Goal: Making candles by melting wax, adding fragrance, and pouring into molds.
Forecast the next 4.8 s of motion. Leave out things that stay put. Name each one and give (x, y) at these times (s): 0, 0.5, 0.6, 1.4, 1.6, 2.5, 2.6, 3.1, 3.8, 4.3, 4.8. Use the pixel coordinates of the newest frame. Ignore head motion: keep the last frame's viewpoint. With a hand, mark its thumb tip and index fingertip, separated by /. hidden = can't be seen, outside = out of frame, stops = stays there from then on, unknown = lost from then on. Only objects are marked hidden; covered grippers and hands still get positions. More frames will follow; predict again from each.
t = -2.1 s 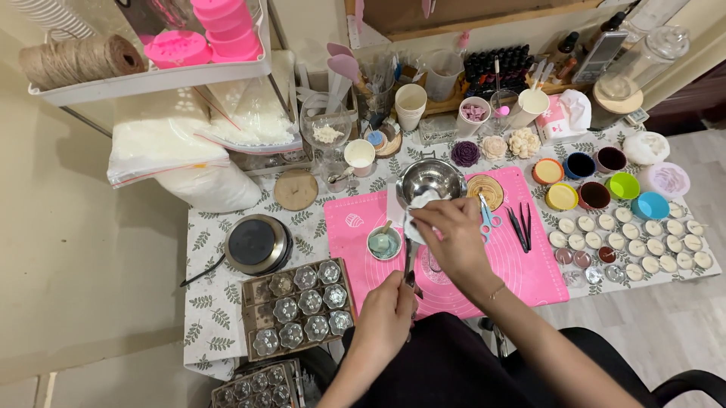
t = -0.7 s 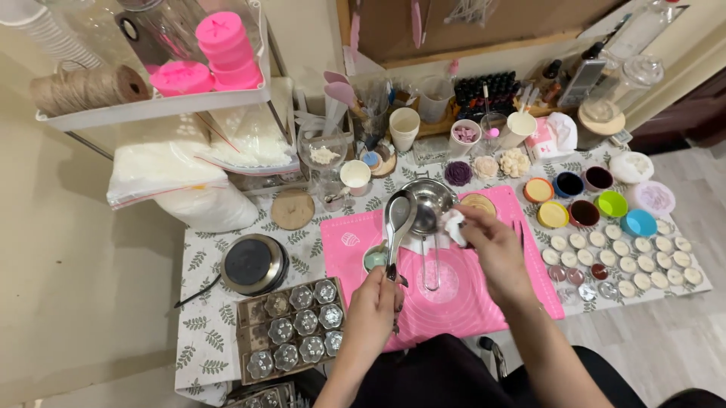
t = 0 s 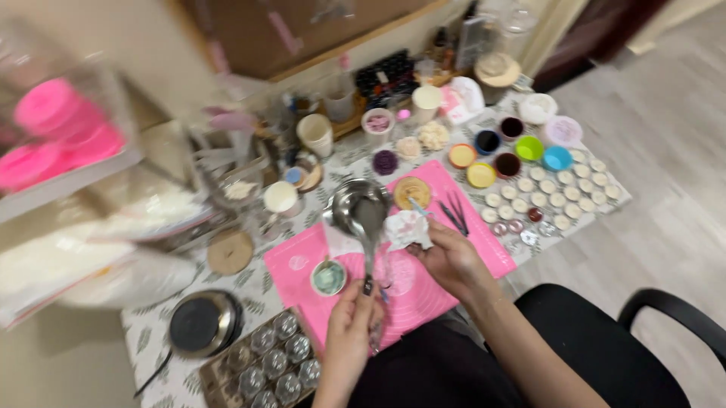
metal spoon: (370, 241) (506, 194) (515, 174) (557, 146) (562, 136) (539, 134) (535, 135) (526, 146) (295, 260) (227, 264) (245, 265)
crumpled stained tissue: (407, 230) (506, 154) (496, 166) (551, 111) (531, 134) (524, 145) (520, 152) (511, 159) (498, 136) (467, 210) (476, 220)
left hand: (370, 293)/(382, 293) (497, 231)/(506, 242) (509, 210)/(516, 222) (558, 181)/(566, 193) (553, 168)/(565, 181) (547, 175)/(549, 185) (543, 175)/(544, 184) (534, 188)/(534, 194) (334, 310)/(345, 306) (251, 281)/(258, 276) (267, 264)/(255, 289)
right hand: (427, 226)/(409, 213) (531, 167)/(517, 153) (527, 177)/(516, 166) (572, 120)/(554, 110) (561, 133)/(546, 128) (539, 144)/(533, 130) (535, 149)/(529, 137) (525, 154)/(525, 143) (508, 138)/(511, 131) (478, 205)/(478, 198) (486, 213)/(482, 206)

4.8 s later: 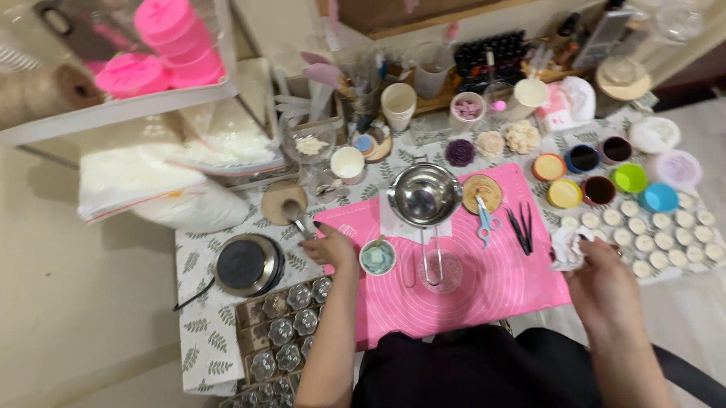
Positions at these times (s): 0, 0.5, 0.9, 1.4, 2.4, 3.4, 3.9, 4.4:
crumpled stained tissue: (569, 247) (552, 231) (548, 236) (506, 239) (477, 260) stops
white paper tissue: (577, 99) (577, 99) (577, 99) (577, 99) (598, 82) (524, 238) (430, 199) (407, 208)
left hand: (320, 226)/(301, 245) (445, 285)/(422, 269) (443, 264)/(436, 265) (427, 262)/(398, 227) (529, 205)/(500, 177) (508, 240)/(504, 230) (449, 257)/(429, 259) (441, 249)/(444, 260)
right hand: (585, 244)/(581, 234) (570, 234)/(570, 224) (572, 242)/(565, 229) (522, 237)/(513, 231) (607, 80)/(609, 79) (535, 237)/(523, 219) (437, 202)/(435, 200) (420, 208)/(407, 202)

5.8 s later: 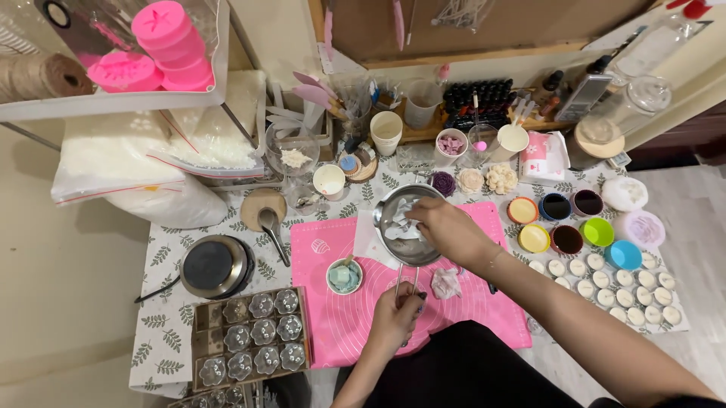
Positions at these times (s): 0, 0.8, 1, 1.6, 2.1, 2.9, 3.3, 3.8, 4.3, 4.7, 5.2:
crumpled stained tissue: (446, 283) (446, 283) (446, 283) (446, 283) (446, 283) (446, 283) (445, 280) (413, 253) hidden hidden hidden
white paper tissue: (402, 222) (409, 239) (410, 249) (413, 229) (409, 247) (400, 234) (372, 231) (384, 251) (397, 250) (399, 235) (413, 228)
steel melting pot with wire handle: (412, 224) (417, 231) (423, 235) (434, 240) (433, 242) (415, 225) (374, 220) (393, 239) (415, 245) (416, 235) (426, 236)
left hand: (421, 299)/(418, 305) (419, 310)/(413, 317) (419, 313)/(414, 318) (429, 307)/(426, 324) (429, 309)/(426, 329) (411, 299)/(412, 316) (376, 296)/(378, 314) (387, 314)/(387, 330) (407, 322)/(407, 337) (417, 314)/(414, 333) (416, 318)/(413, 331)
right hand: (421, 227)/(409, 216) (427, 247)/(420, 242) (432, 253)/(426, 252) (420, 243)/(418, 235) (411, 252)/(409, 244) (421, 245)/(406, 234) (443, 296)/(443, 264) (433, 261)/(434, 247) (403, 259)/(391, 244) (400, 254)/(394, 233) (427, 243)/(430, 235)

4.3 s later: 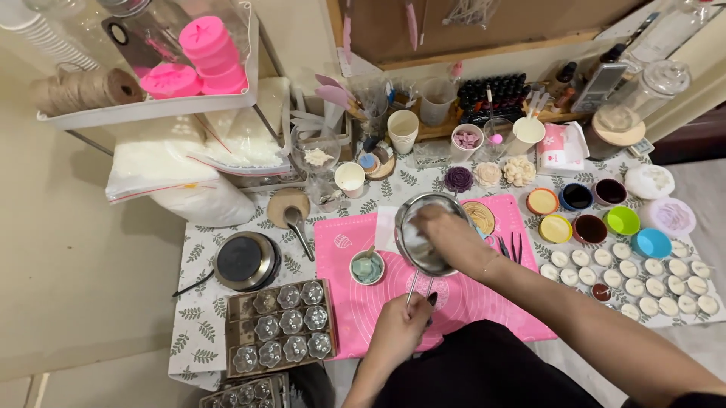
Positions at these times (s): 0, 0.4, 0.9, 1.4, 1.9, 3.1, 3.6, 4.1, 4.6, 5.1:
white paper tissue: (416, 237) (417, 223) (431, 218) (416, 232) (442, 228) (439, 251) (466, 223) (417, 259) (365, 249) (366, 260)
steel melting pot with wire handle: (433, 232) (435, 223) (443, 223) (440, 232) (413, 217) (424, 227) (433, 236) (437, 242) (383, 234) (377, 242)
left hand: (428, 304)/(429, 319) (438, 297)/(436, 315) (437, 300)/(434, 313) (428, 303)/(427, 317) (412, 296)/(411, 312) (412, 304)/(410, 324) (404, 312)/(398, 328) (410, 321)/(405, 331) (380, 317)/(382, 328) (374, 324)/(372, 336)
right hand: (422, 245)/(410, 232) (420, 240)/(412, 221) (446, 231)/(448, 224) (425, 255)/(428, 256) (471, 262)/(442, 240) (463, 277)/(442, 260) (491, 245)/(467, 234) (416, 265)/(409, 256) (366, 264)/(355, 247) (378, 288)/(369, 276)

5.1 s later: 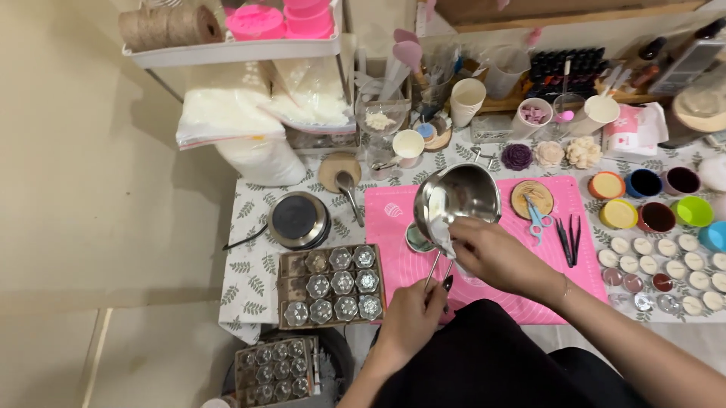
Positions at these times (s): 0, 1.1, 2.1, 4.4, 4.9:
white paper tissue: (440, 224) (521, 221) (623, 227) (636, 327) (581, 364)
steel melting pot with wire handle: (457, 205) (283, 207) (274, 204) stops
blue plastic waste basket: hidden hidden hidden (614, 317) (563, 367)
left hand: (441, 288)/(436, 301) (307, 265)/(310, 275) (368, 213)/(327, 200) unknown
right hand: (452, 252)/(441, 241) (539, 223)/(530, 213) (635, 244)/(629, 235) (597, 337)/(591, 335) (544, 362)/(537, 360)

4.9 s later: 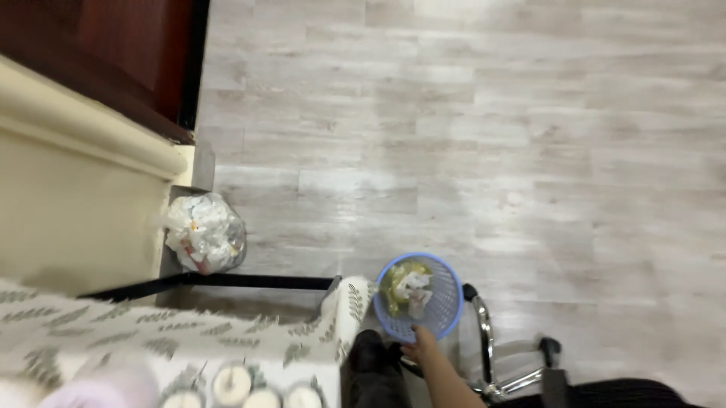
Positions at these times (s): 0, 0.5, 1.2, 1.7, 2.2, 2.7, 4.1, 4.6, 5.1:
white paper tissue: (414, 289) (414, 348) outside hidden hidden hidden hidden hidden hidden
blue plastic waste basket: (417, 298) (398, 365) stops
right hand: (412, 324)/(410, 326) (368, 391)/(358, 386) outside outside unknown

